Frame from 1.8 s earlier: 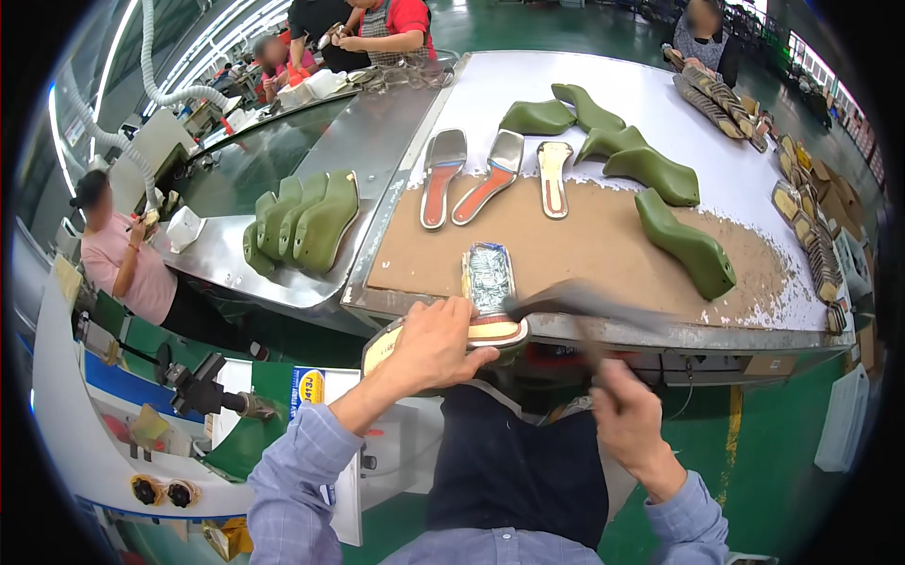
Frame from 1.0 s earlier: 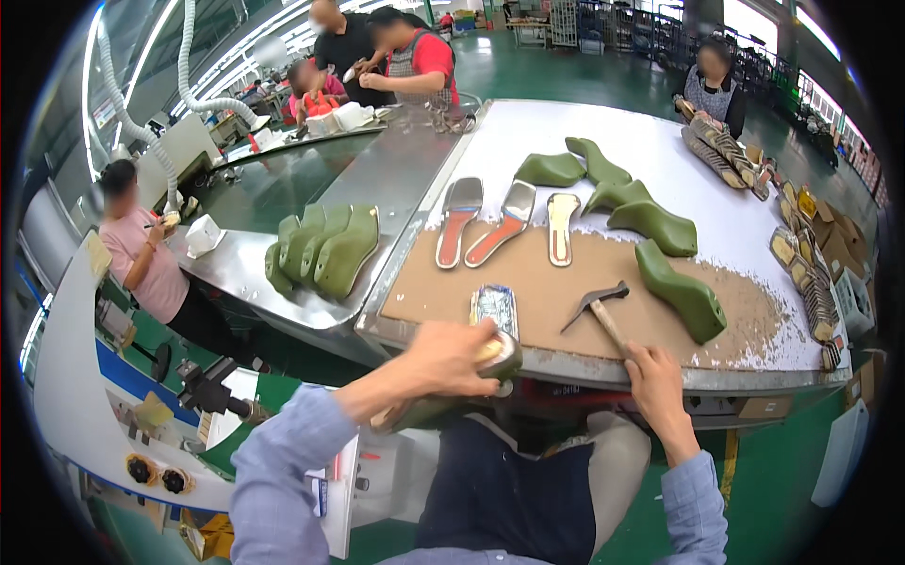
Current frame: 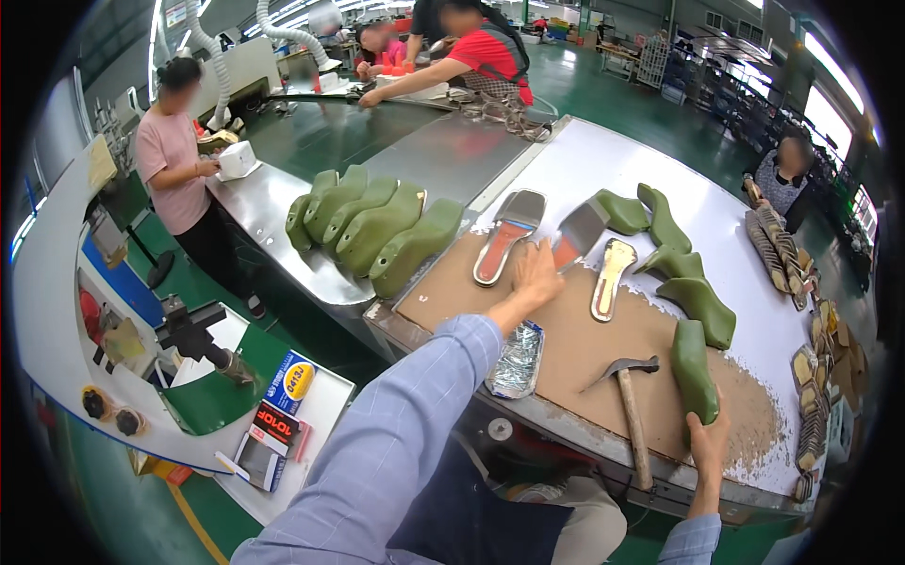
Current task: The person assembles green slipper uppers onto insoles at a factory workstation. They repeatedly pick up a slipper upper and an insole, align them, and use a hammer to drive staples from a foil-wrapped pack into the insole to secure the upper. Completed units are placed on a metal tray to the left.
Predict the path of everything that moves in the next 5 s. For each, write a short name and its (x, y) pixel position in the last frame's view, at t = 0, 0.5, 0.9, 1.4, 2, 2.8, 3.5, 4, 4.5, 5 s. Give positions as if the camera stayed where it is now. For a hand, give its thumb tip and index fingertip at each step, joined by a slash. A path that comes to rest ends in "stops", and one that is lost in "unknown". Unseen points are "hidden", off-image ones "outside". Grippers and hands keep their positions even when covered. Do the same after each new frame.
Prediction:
hammer with wooden handle: (631, 412) (631, 412) (631, 412) (631, 412) (631, 412) (631, 412) (635, 428) (635, 431) (605, 450) (597, 427)
green shoe last: (693, 370) (627, 353) (508, 375) (449, 411) (458, 412) (460, 407) (457, 401) stops
red, grey and yellow insole: (573, 240) (571, 349) (457, 274) (464, 389) (470, 399) (478, 400) (469, 394) (473, 398) (480, 403) (463, 399)
left hand: (561, 274)/(547, 238) (555, 329)/(573, 329) (477, 337)/(529, 325) (383, 347)/(387, 320) (527, 356)/(525, 351) (506, 399)/(506, 389) (508, 413)/(507, 407) (501, 427)/(508, 391) (481, 435)/(500, 396) (485, 435)/(497, 398)
right hand: (694, 420)/(716, 385) (620, 405)/(637, 381) (512, 441)/(524, 392) (496, 437)/(511, 396) (491, 438)/(501, 403) (542, 435)/(563, 396) (630, 481)/(647, 442) (622, 493)/(640, 454) (591, 509)/(615, 471) (604, 483)/(620, 445)

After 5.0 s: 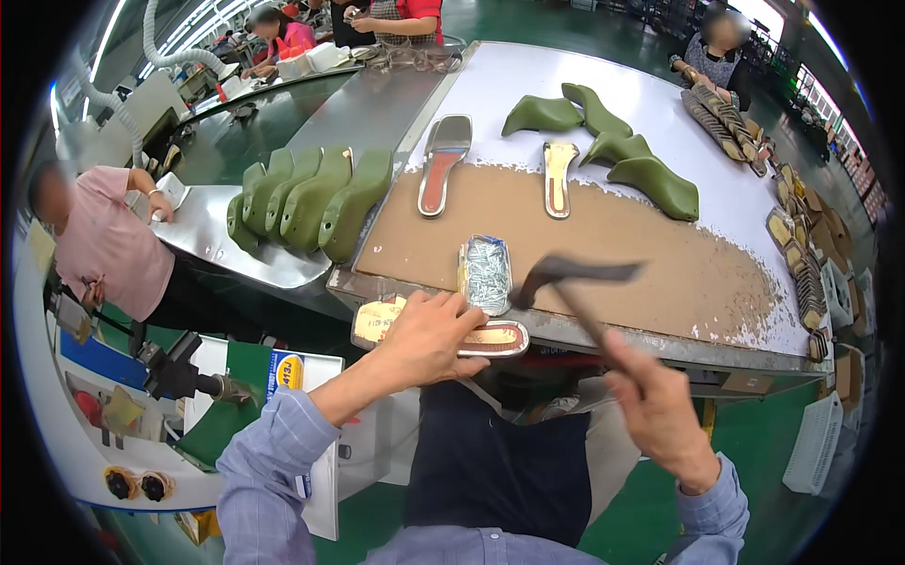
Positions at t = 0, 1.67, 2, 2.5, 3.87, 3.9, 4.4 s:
hammer with wooden handle: (587, 318) (666, 289) (661, 287) (666, 293) (666, 308) stops
green shoe last: (440, 343) (394, 231) (258, 198) stops
green shoe last: (615, 147) hidden hidden hidden (621, 137) (617, 137) (610, 166)
red, grey and yellow insole: (443, 164) (443, 164) (443, 164) (443, 164) (455, 143) (454, 143) (405, 152)
green shoe last with insole: (315, 199) (315, 199) (318, 192) (285, 179) (197, 207) stops
green shoe last with insole: (290, 192) (290, 192) (289, 189) (259, 184) (181, 201) stops
left hand: (481, 363)/(480, 322) (371, 262)/(346, 255) (315, 227)/(284, 224) (272, 191)/(245, 195) (455, 195)/(432, 168) (452, 194)/(430, 166) (383, 200)/(368, 183)
right hand: (615, 376)/(618, 331) (669, 332)/(667, 318) (666, 333)/(664, 320) (670, 341)/(668, 326) (635, 174)/(646, 144) (625, 161)/(633, 130) (605, 187)/(592, 166)

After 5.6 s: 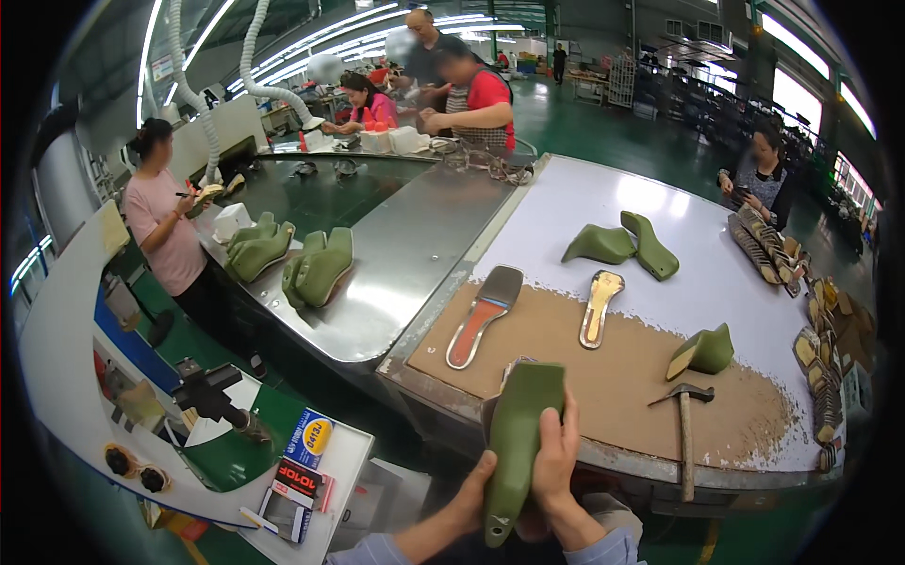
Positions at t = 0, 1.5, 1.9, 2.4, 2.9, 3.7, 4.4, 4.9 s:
hammer with wooden handle: (686, 435) (686, 435) (686, 435) (686, 435) (686, 435) (682, 418) (638, 445) (658, 452)
green shoe last: (520, 445) (453, 439) (468, 443) (466, 443) (471, 444) (470, 438) stops
red, grey and yellow insole: (491, 417) (462, 417) (483, 422) stops
left hand: (489, 447)/(521, 447) (401, 393)/(405, 364) (524, 391)/(527, 382) (537, 379)/(540, 371) (515, 425)/(517, 420) (528, 439)/(524, 433) stops
right hand: (553, 408)/(553, 381) (505, 467)/(505, 423) (508, 468)/(515, 421) (505, 465)/(510, 420) (525, 472)/(542, 421) (674, 476)/(686, 445) (635, 511)/(655, 478) (643, 517)/(671, 484)

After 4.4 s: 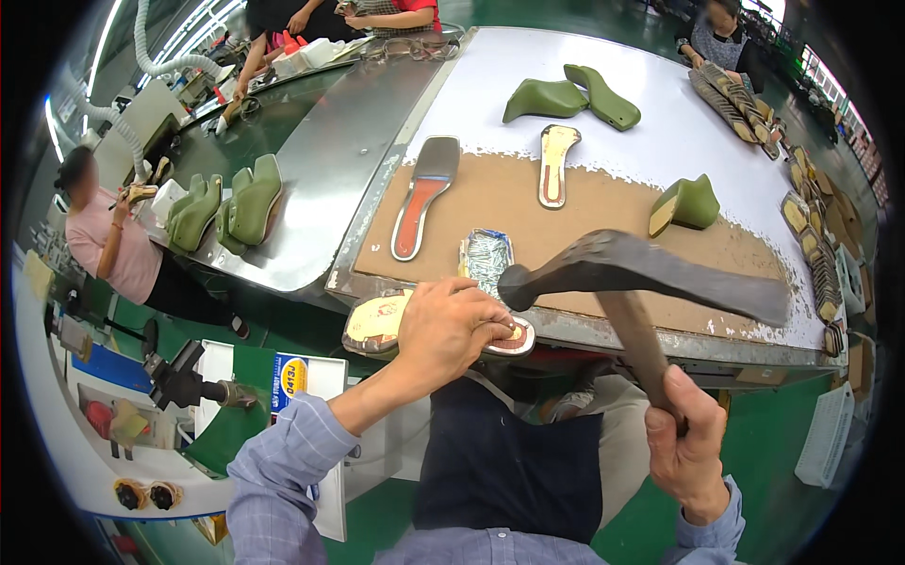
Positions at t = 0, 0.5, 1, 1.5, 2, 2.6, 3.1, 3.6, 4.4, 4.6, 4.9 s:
hammer with wooden handle: (632, 325) (662, 336) (634, 309) (628, 348) (578, 332) (623, 322) (680, 288) (674, 313) stops
green shoe last: (438, 339) (438, 339) (437, 341) (441, 346) (436, 348) (439, 348) (316, 198) (288, 214) stops
green shoe last: (686, 203) (686, 203) (686, 203) (686, 203) (686, 203) (686, 203) (686, 203) (686, 203) (701, 183) (712, 203) (488, 210)
red, grey and yellow insole: (556, 165) (556, 165) (556, 165) (556, 165) (556, 165) (556, 165) (556, 165) (556, 165) (558, 134) (522, 145) (520, 166)
left hand: (508, 332)/(506, 320) (504, 330)/(501, 325) (500, 348)/(495, 308) (482, 359)/(479, 312) (486, 360)/(474, 317) (490, 358)/(475, 310) (303, 199)/(284, 171) (285, 236)/(268, 210) (550, 161)/(529, 132) (530, 159)/(513, 139) (459, 186)/(506, 185)
right hand: (643, 411)/(663, 370) (654, 419)/(685, 379) (645, 398)/(656, 354) (633, 420)/(646, 380) (606, 399)/(609, 359) (623, 390)/(646, 350) (682, 346)/(689, 318) (691, 257)/(700, 212) (687, 229)/(715, 185) (722, 194)/(715, 197) (535, 256)/(545, 208)

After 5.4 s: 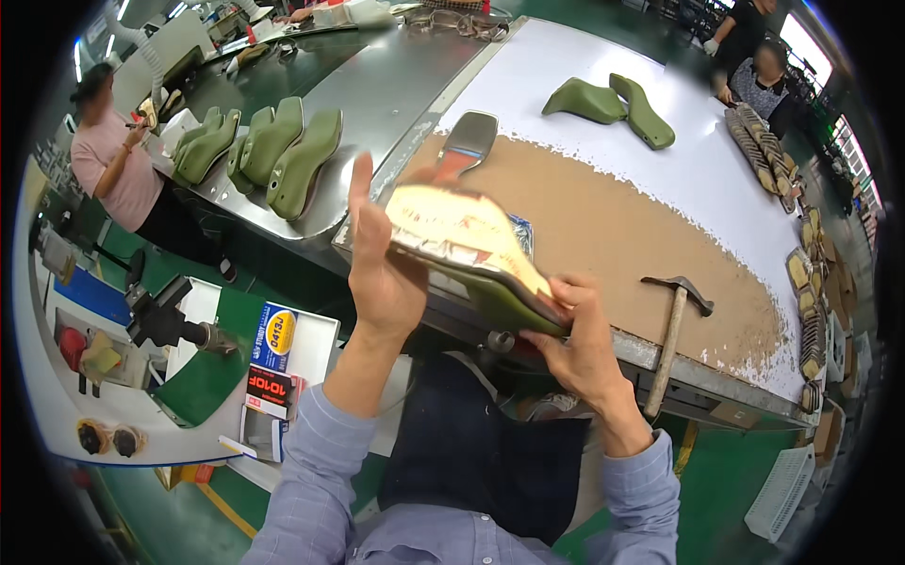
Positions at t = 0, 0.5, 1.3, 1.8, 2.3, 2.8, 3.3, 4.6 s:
hammer with wooden handle: (670, 339) (670, 339) (670, 339) (670, 339) (704, 326) (644, 355) (674, 328) (624, 318)
green shoe last: (481, 290) (452, 336) (440, 329) (456, 325) (446, 324) (447, 326) (451, 327) (440, 329)
red, grey and yellow insole: (467, 243) (466, 314) (501, 325) (475, 309) (458, 312) (461, 314) (467, 314) (449, 316)
left hand: (367, 209)/(393, 157) (495, 247)/(503, 230) (493, 240)/(495, 234) (486, 296)/(485, 286) (506, 318)/(501, 312) (503, 323)/(502, 317) (491, 341)/(498, 290) (478, 354)/(480, 306)
right hand: (521, 333)/(553, 281) (501, 346)/(485, 311) (476, 340)/(475, 309) (497, 355)/(507, 305) (700, 357)/(710, 324) (640, 408)/(657, 366) (658, 398)/(674, 352) (612, 393)/(635, 345)

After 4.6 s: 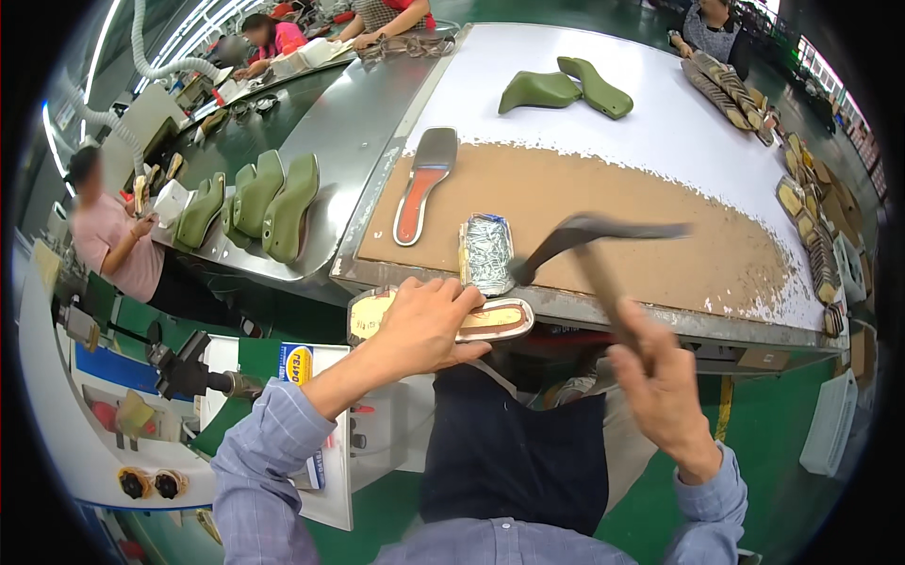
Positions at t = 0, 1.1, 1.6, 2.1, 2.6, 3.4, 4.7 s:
hammer with wooden handle: (601, 282) (670, 245) (669, 247) (676, 265) stops
green shoe last: (290, 208) (290, 208) (274, 195) (267, 202) stops
green shoe last: (440, 332) (319, 213) (296, 202) (290, 198) stops
green shoe last: (597, 88) (597, 88) (597, 88) (597, 88) (604, 86) (504, 214) (434, 336)
red, grey and yellow insole: (424, 185) (424, 185) (424, 185) (425, 175) (391, 171) (447, 260) (422, 304)
left hand: (481, 350)/(473, 304) (325, 239)/(299, 246) (291, 212)/(257, 215) (411, 215)/(386, 187) (398, 211)/(390, 205) (421, 246)/(449, 231) (350, 305)/(348, 286)
right hand: (610, 358)/(620, 306) (678, 284)/(676, 260) (678, 288)/(676, 262) (682, 269)/(694, 238) (620, 118)/(637, 89) (590, 265)/(562, 236) (499, 350)/(490, 301)

